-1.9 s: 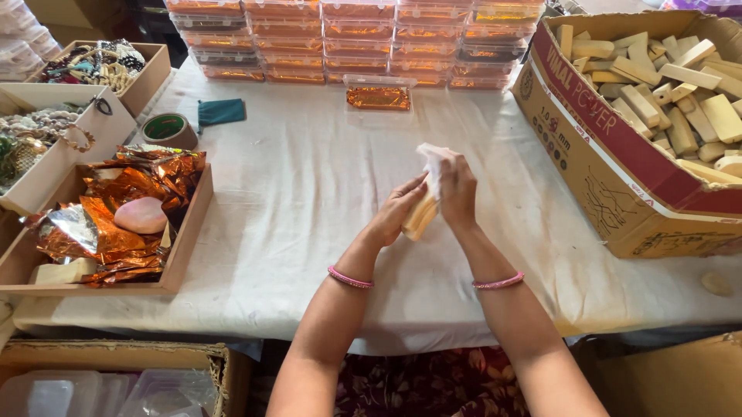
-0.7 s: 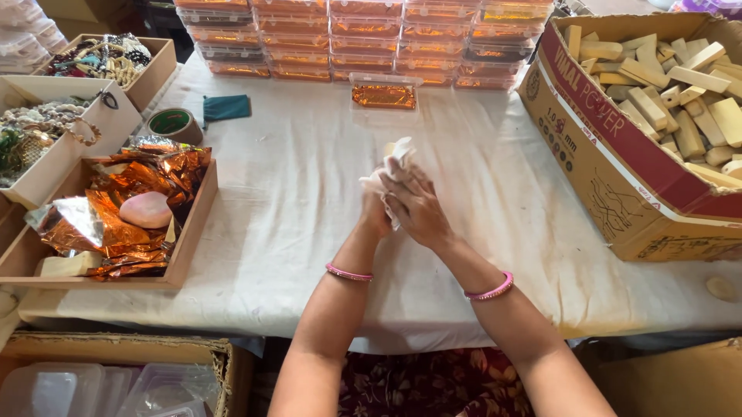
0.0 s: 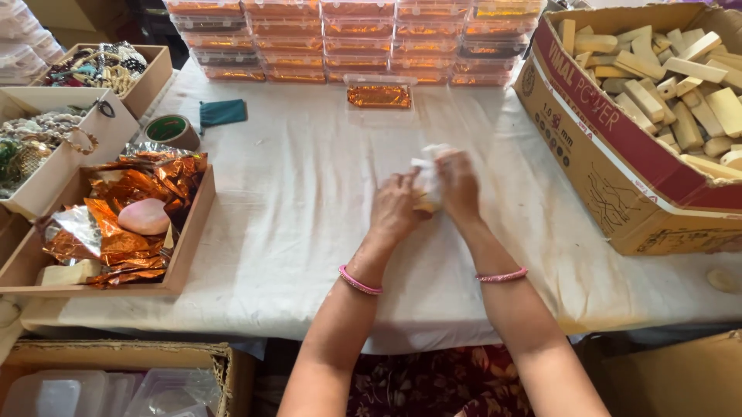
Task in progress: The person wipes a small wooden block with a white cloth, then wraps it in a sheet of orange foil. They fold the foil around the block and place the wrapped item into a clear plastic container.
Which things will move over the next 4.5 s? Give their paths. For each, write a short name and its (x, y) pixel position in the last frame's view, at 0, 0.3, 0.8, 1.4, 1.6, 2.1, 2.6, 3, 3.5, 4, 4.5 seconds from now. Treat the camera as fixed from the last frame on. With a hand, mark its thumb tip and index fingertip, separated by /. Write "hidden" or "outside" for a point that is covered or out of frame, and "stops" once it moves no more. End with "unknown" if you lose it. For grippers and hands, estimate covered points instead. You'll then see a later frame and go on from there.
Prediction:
white cloth: (430, 171) (429, 175) (429, 181) (445, 175) (426, 163) (427, 165) (451, 165) (390, 153) (419, 171) (397, 156) (446, 187)
small wooden block: (424, 205) (413, 201) (417, 204) (421, 204) (423, 203) (430, 201) (438, 198) (435, 189) (431, 177) (375, 162) (428, 208)
small wooden block: hidden (410, 191) (414, 194) (416, 192) (419, 192) (426, 190) (434, 189) (431, 182) (425, 173) (370, 159) (421, 205)
left hand: (428, 217)/(415, 167) (421, 214)/(396, 149) (423, 222)/(390, 147) (421, 222)/(393, 151) (408, 204)/(388, 148) (412, 212)/(390, 149) (434, 209)/(431, 177) (379, 171)/(397, 158) (423, 178)/(419, 156) (363, 163)/(383, 152) (430, 193)/(437, 183)
right hand: (438, 159)/(443, 160) (416, 175)/(423, 166) (425, 172)/(432, 176) (425, 176)/(440, 175) (403, 193)/(406, 176) (406, 189)/(409, 177) (459, 152)/(462, 145) (378, 203)/(378, 169) (459, 161)/(425, 155) (376, 207)/(386, 167) (475, 151)/(458, 163)

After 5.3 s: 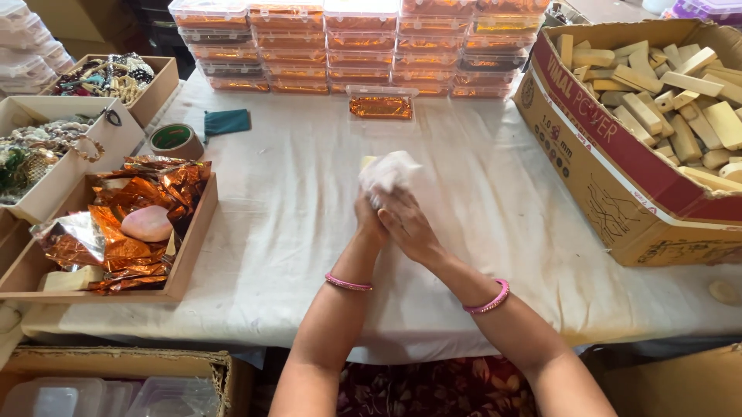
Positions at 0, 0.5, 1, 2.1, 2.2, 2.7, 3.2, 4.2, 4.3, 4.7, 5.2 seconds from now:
white cloth: (390, 173) (433, 164) (427, 182) (435, 164) (445, 162) (448, 167) (437, 166) (379, 165) (408, 146) (433, 168) (425, 194)
small wooden block: (370, 166) (428, 210) (407, 177) (408, 204) (415, 204) (419, 202) (409, 205) hidden hidden hidden (401, 193)
small wooden block: (423, 209) (422, 207) (392, 171) (405, 194) (412, 194) (419, 192) (406, 196) hidden hidden hidden (392, 180)
left hand: (365, 178)/(386, 167) (430, 197)/(431, 180) (399, 173)/(380, 153) (413, 215)/(380, 160) (413, 218)/(380, 160) (402, 197)/(421, 161) (410, 217)/(389, 155) (375, 171)/(393, 161) (386, 178)/(404, 173) (419, 203)/(414, 162) (400, 177)/(374, 159)
right hand: (382, 213)/(377, 190) (444, 168)/(436, 168) (419, 191)/(421, 173) (418, 188)/(423, 188) (431, 181)/(436, 174) (436, 177)/(440, 183) (429, 184)/(435, 190) (378, 207)/(373, 188) (391, 194)/(387, 179) (429, 170)/(435, 169) (415, 184)/(429, 180)

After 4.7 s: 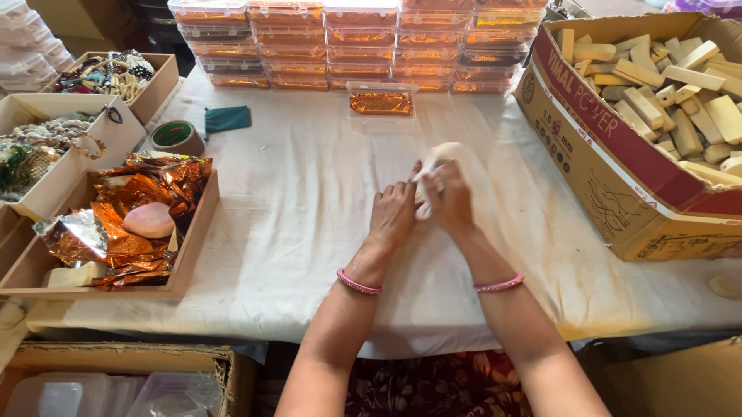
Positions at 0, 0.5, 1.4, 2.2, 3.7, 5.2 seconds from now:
white cloth: (435, 168) (427, 194) (449, 159) (399, 185) (428, 163) (396, 173)
small wooden block: hidden (403, 193) (429, 170) (429, 170) hidden hidden
small wooden block: hidden (393, 180) (422, 214) hidden (404, 204) hidden
left hand: (421, 204)/(416, 162) (401, 177)/(375, 160) (426, 188)/(436, 188) (392, 182)/(396, 168) (403, 185)/(412, 174) (392, 181)/(399, 170)
right hand: (430, 170)/(437, 169) (416, 184)/(430, 180) (429, 175)/(440, 170) (402, 201)/(410, 179) (433, 174)/(437, 162) (392, 204)/(394, 174)

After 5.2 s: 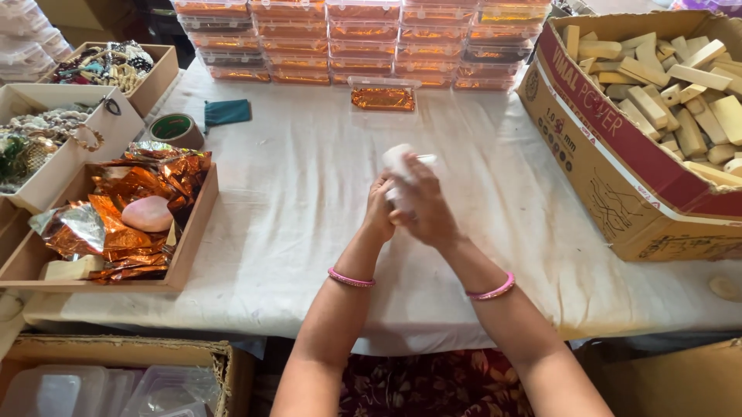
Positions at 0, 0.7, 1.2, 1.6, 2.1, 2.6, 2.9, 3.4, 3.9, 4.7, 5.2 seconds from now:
white cloth: (401, 168) (424, 163) (422, 163) (392, 184) (394, 185) (417, 176) (427, 166) (407, 174) (392, 181) (434, 162) (431, 167)
small wooden block: hidden (407, 214) (405, 214) (412, 168) (413, 167) (402, 209) (412, 212) (401, 217) (405, 212) (413, 203) (414, 216)
left hand: (396, 176)/(403, 166) (404, 184)/(418, 179) (398, 179)/(414, 177) (392, 168)/(410, 158) (397, 173)/(407, 159) (398, 180)/(407, 173) (414, 185)/(424, 182) (410, 180)/(423, 177) (402, 189)/(410, 173) (414, 186)/(422, 169) (427, 192)/(437, 188)
right hand: (396, 199)/(399, 169) (408, 199)/(406, 179) (405, 191)/(405, 169) (392, 200)/(387, 181) (389, 208)/(393, 187) (407, 204)/(410, 184) (425, 176)/(425, 165) (397, 200)/(397, 184) (382, 214)/(377, 187) (449, 164)/(445, 159) (443, 170)/(438, 162)

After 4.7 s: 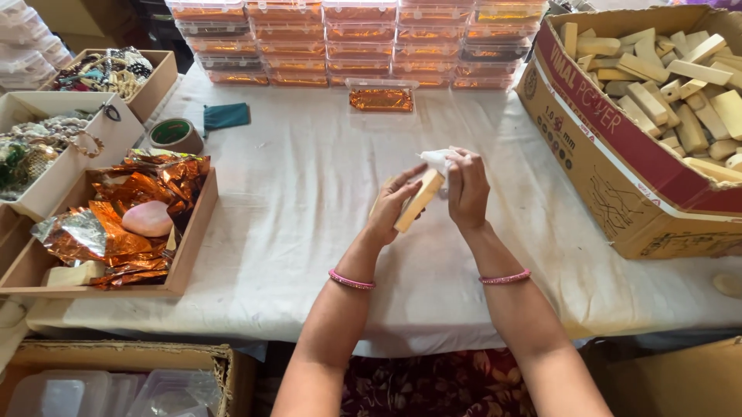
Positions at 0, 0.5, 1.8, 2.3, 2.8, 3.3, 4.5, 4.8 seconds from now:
white cloth: (438, 160) (436, 165) (444, 171) (411, 171) (415, 169) (414, 172) (407, 170) (382, 187)
small wooden block: (419, 200) (420, 214) (419, 227) (419, 227) (419, 227) (419, 227) (406, 201) (412, 198)
small wooden block: (377, 204) (377, 204) hidden (398, 196) (399, 197) (398, 198) (398, 198) (405, 194)
left hand: (418, 184)/(426, 167) (432, 190)/(441, 186) (408, 192)/(406, 172) (390, 174)/(396, 158) (395, 173)/(400, 156) (391, 173)/(406, 163) stops
right hand: (454, 162)/(449, 157) (447, 168)/(443, 160) (443, 163)/(445, 158) (409, 181)/(414, 166) (429, 172)/(429, 157) (424, 182)/(427, 163) (424, 187)/(414, 167) (375, 216)/(373, 185)

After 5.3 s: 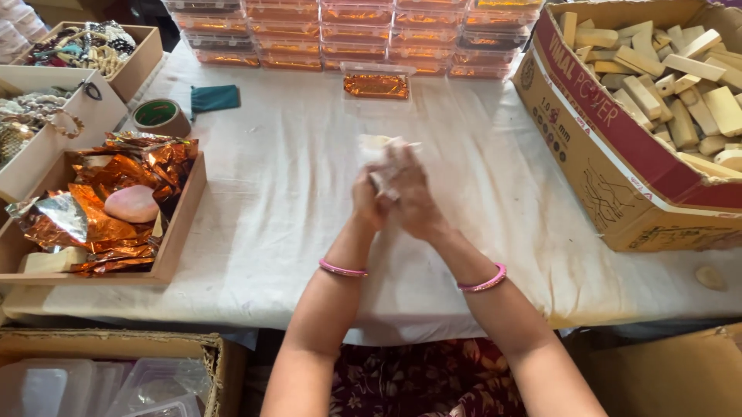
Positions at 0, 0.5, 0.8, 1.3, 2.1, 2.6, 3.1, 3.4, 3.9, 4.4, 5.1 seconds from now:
white cloth: (385, 156) (468, 139) (411, 168) (376, 171) (388, 168) (415, 170) (421, 146) (415, 127) (422, 184) (414, 173) (440, 144)
small wooden block: (429, 183) (440, 177) (410, 196) (395, 151) (388, 156) (402, 188) (409, 201) (398, 184) (421, 191) (376, 171) (412, 188)
small wooden block: (419, 179) (432, 173) (404, 189) (388, 150) (373, 154) (395, 182) (401, 197) (394, 183) (414, 187) (367, 169) (411, 176)
left hand: (376, 165)/(393, 155) (433, 194)/(429, 158) (418, 208)/(389, 147) (374, 161)/(396, 151) (370, 155)/(378, 148) (406, 199)/(384, 143) (402, 170)/(413, 167) (391, 163)/(407, 151) (422, 180)/(432, 171) (358, 157)/(369, 151) (420, 193)/(398, 136)
right hand: (388, 196)/(379, 163) (462, 144)/(463, 134) (407, 172)/(408, 155) (383, 202)/(371, 172) (399, 179)/(398, 174) (417, 175)/(417, 166) (419, 170)/(418, 152) (394, 187)/(404, 148) (449, 150)/(443, 147) (406, 195)/(412, 159) (434, 154)/(447, 140)

